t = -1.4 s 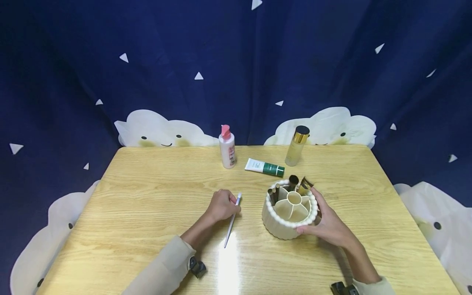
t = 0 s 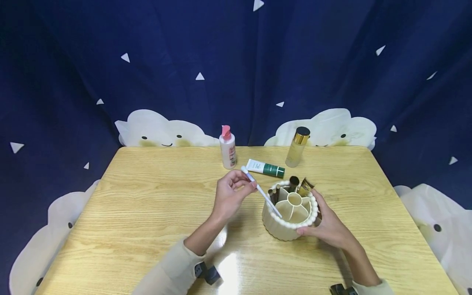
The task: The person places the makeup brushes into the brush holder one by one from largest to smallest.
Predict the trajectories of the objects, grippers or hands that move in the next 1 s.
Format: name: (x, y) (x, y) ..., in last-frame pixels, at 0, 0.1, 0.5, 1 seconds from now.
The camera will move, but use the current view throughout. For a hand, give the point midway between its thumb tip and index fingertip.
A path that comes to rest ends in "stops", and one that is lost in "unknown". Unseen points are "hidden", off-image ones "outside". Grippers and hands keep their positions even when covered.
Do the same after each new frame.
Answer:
slim pale blue makeup brush: (262, 192) (263, 192) (269, 202) (275, 209)
left hand: (256, 182) (256, 183) (264, 191) (273, 201)

